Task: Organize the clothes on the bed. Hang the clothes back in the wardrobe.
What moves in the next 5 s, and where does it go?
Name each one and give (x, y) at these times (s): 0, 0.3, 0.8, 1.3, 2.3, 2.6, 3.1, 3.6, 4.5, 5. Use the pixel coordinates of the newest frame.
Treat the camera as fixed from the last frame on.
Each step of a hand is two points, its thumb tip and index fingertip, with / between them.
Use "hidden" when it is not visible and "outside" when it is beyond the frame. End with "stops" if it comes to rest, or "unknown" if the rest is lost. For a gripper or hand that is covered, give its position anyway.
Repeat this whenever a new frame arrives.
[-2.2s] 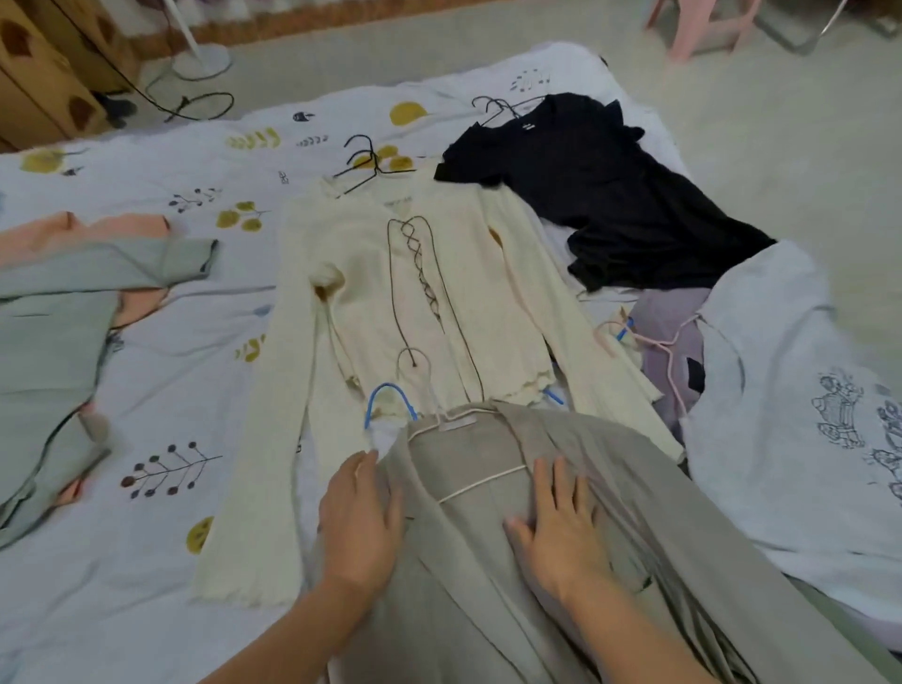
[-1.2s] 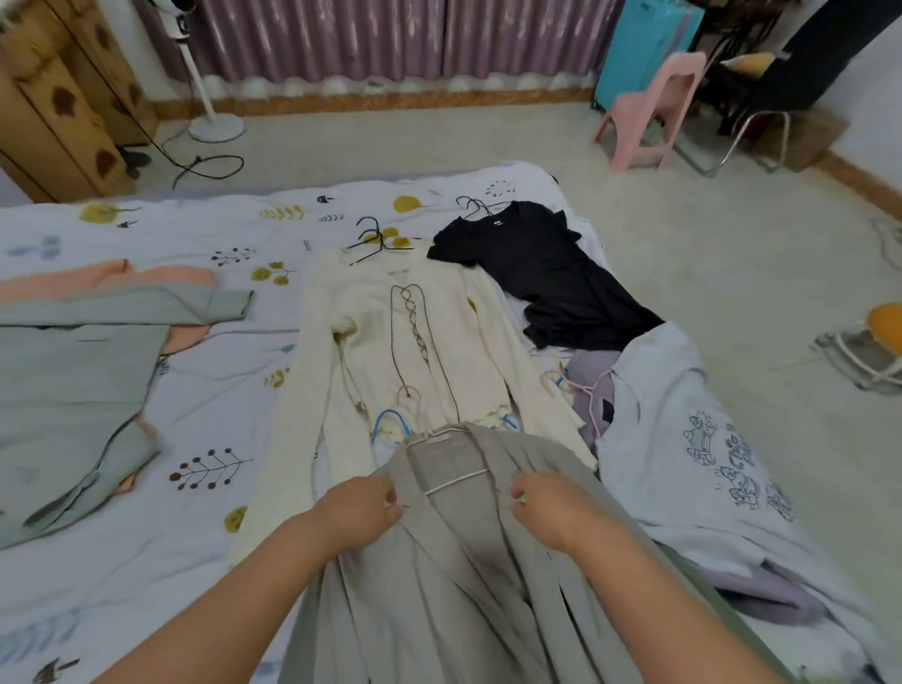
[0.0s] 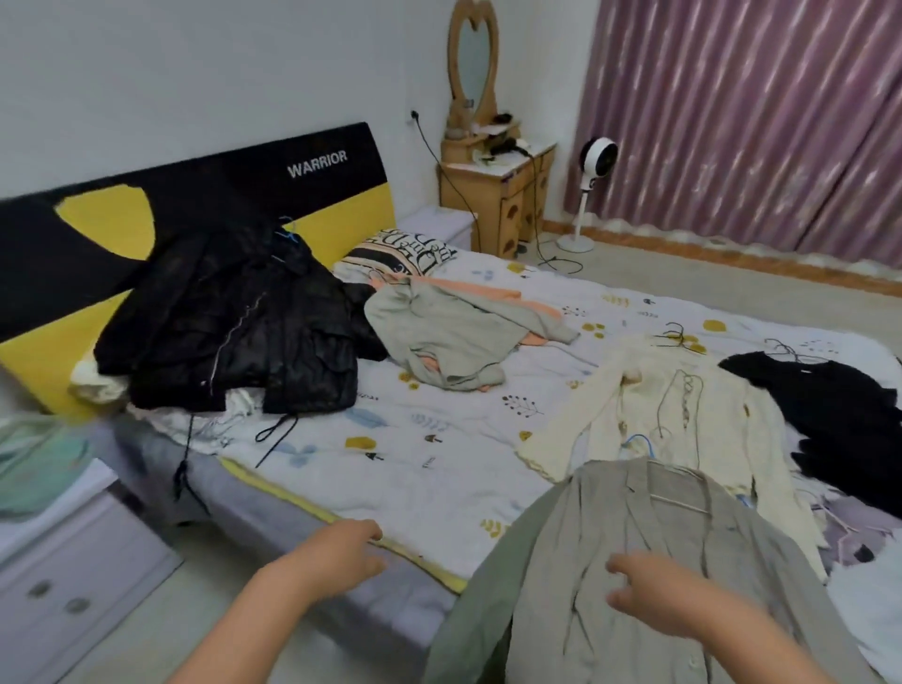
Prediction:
black jacket on blue hanger: (242, 322) (242, 322) (242, 322) (242, 322) (242, 322) (242, 322) (271, 319) (256, 289) (171, 254) (161, 228)
left hand: (388, 551)/(384, 525) (192, 573)/(197, 551) (60, 523)/(75, 510) (113, 373)/(113, 378) (166, 249)/(170, 253) (211, 231)/(213, 225) (244, 237)/(236, 228) (211, 203)/(202, 211) (22, 120)/(14, 136) outside
right hand: (601, 581)/(598, 551) (395, 543)/(408, 514) (230, 486)/(251, 469) (256, 359)/(271, 354) (244, 293)/(258, 297) (280, 290)/(294, 289) (293, 304)/(308, 297) (287, 291)/(300, 289) (187, 108)/(214, 114) (135, 28)/(170, 37)

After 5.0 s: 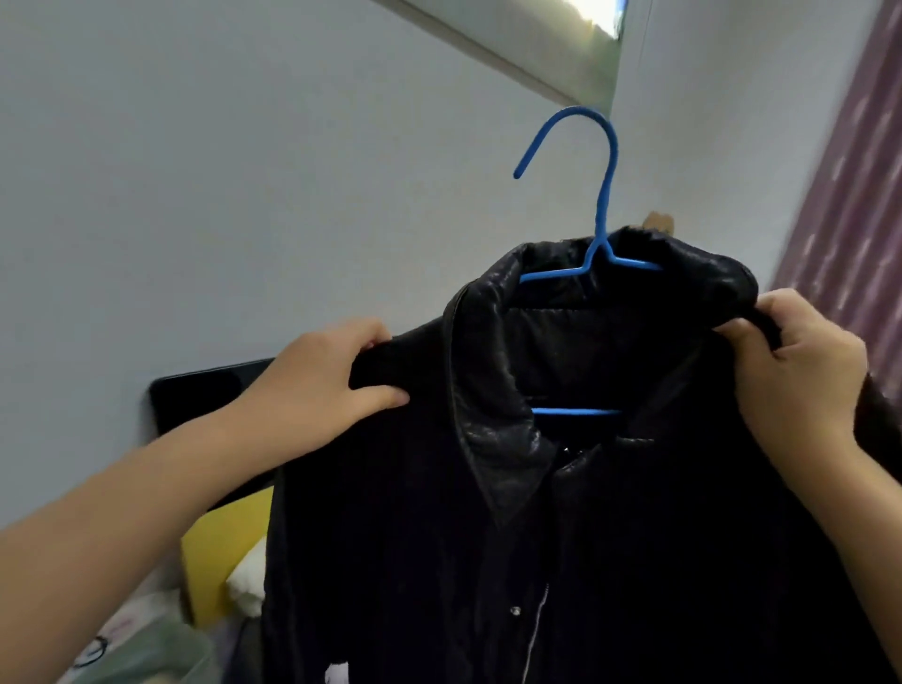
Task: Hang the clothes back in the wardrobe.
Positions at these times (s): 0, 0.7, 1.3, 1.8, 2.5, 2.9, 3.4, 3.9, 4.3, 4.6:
black jacket on blue hanger: (557, 536) outside hidden hidden hidden hidden hidden hidden hidden hidden
right hand: (717, 307)/(727, 314) (481, 647)/(510, 554) unknown

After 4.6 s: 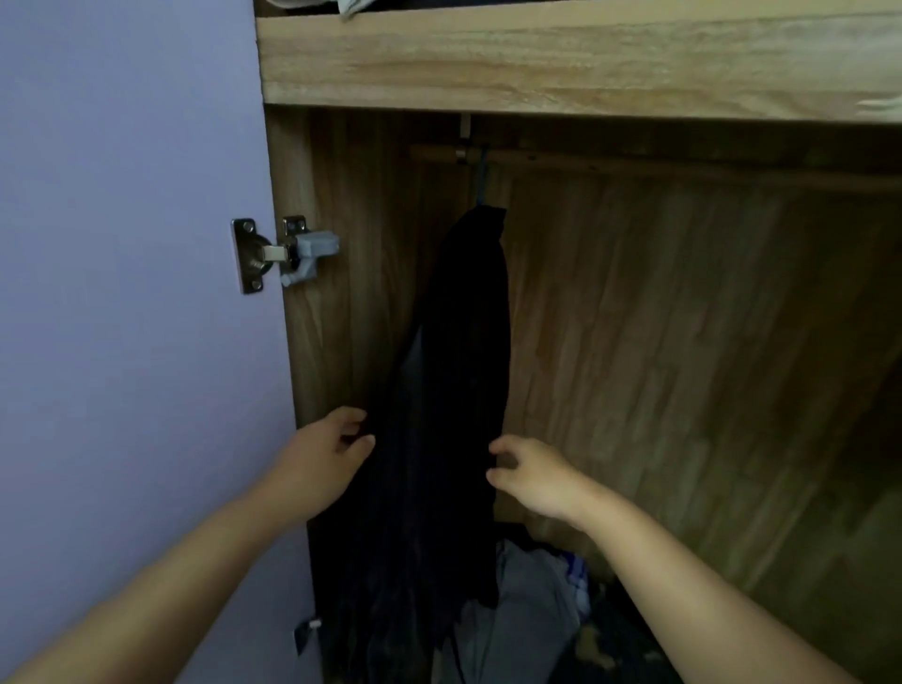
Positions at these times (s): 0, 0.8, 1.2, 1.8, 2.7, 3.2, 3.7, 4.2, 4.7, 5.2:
left hand: (374, 429)/(369, 406) outside outside unknown
right hand: (482, 463)/(483, 436) outside outside unknown

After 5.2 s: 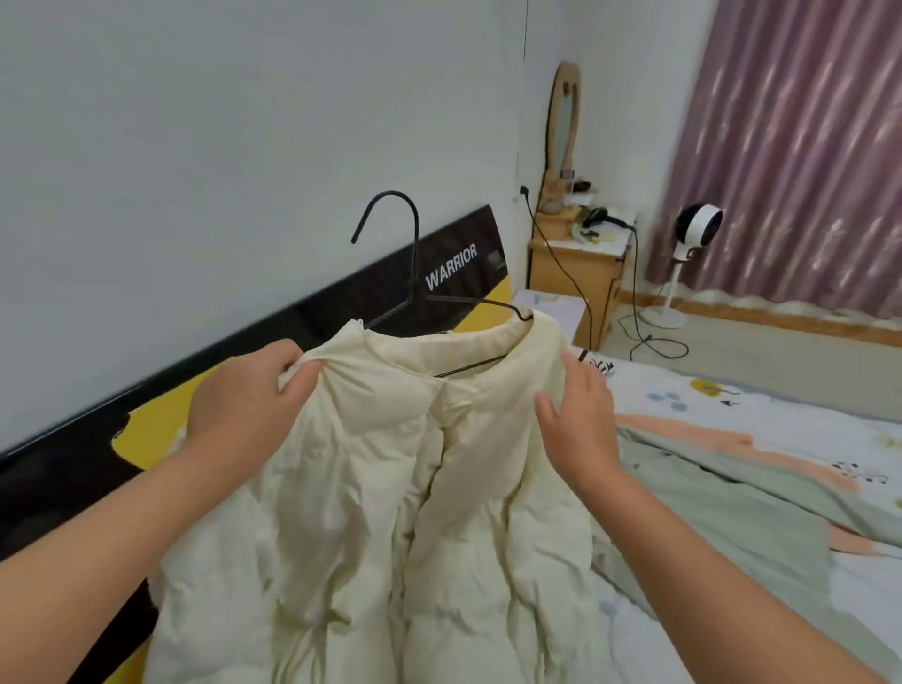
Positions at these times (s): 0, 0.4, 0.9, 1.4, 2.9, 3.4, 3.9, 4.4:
cream puffer jacket on black hanger: (409, 529) (459, 588) outside hidden hidden hidden hidden hidden
left hand: (311, 350)/(293, 376) (183, 381)/(191, 402) unknown
right hand: (542, 387)/(566, 345) (715, 275)/(680, 302) unknown

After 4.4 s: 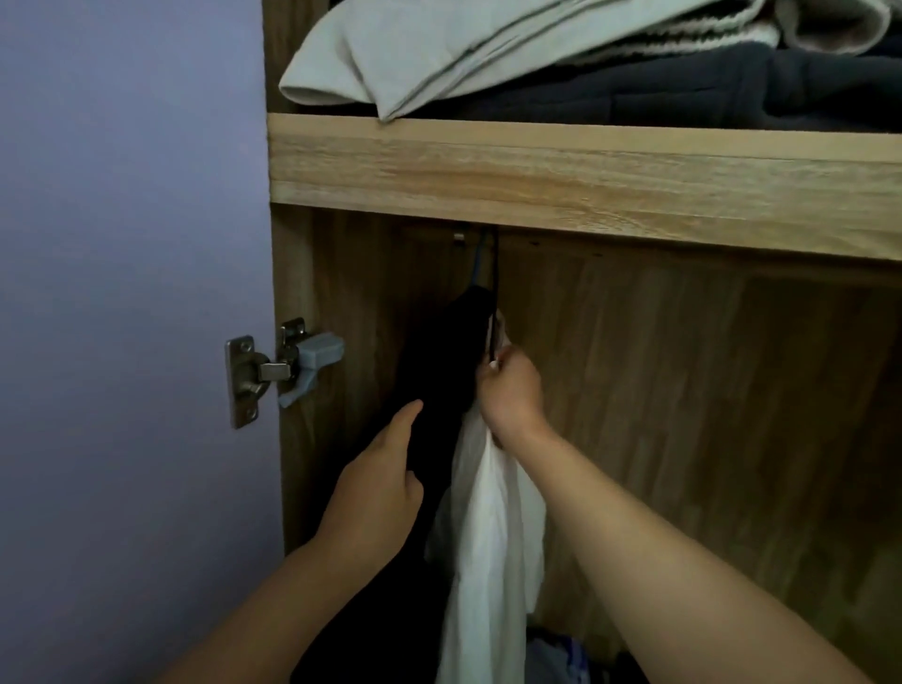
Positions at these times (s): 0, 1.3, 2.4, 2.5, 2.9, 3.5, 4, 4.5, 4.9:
cream puffer jacket on black hanger: (490, 543) (478, 624) stops
left hand: (415, 463)/(423, 386) outside unknown

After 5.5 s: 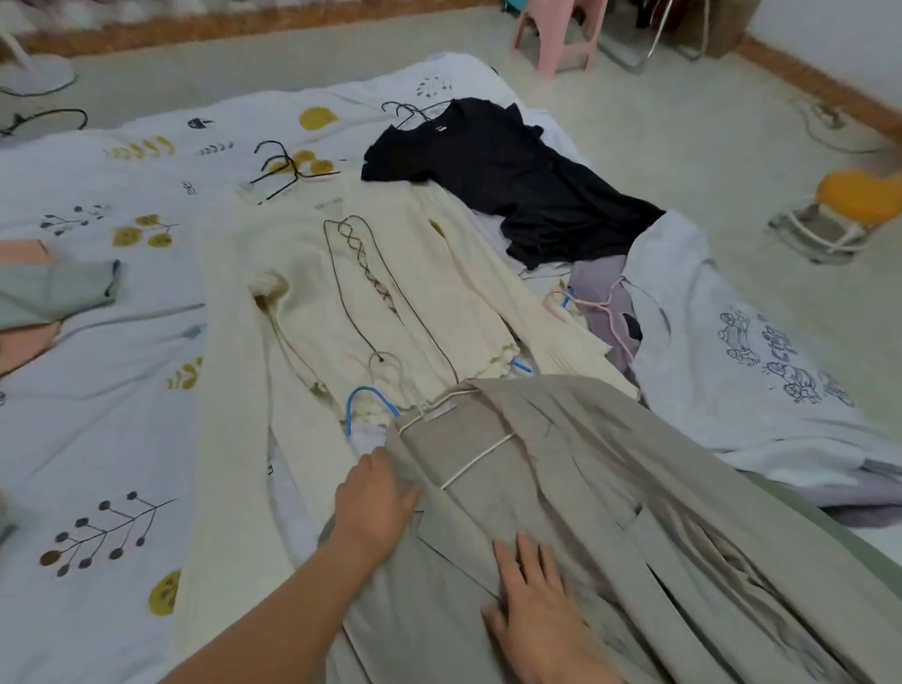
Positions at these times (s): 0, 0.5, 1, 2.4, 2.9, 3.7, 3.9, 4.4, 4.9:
gray-beige blazer on white hanger: (578, 564) (635, 594) outside hidden hidden hidden hidden hidden hidden
green jacket on blue hanger: (832, 536) (878, 583) outside hidden hidden hidden hidden hidden hidden
left hand: (414, 478)/(382, 454) (459, 558)/(448, 531) unknown
right hand: (480, 614)/(495, 543) (545, 573)/(570, 494) outside unknown

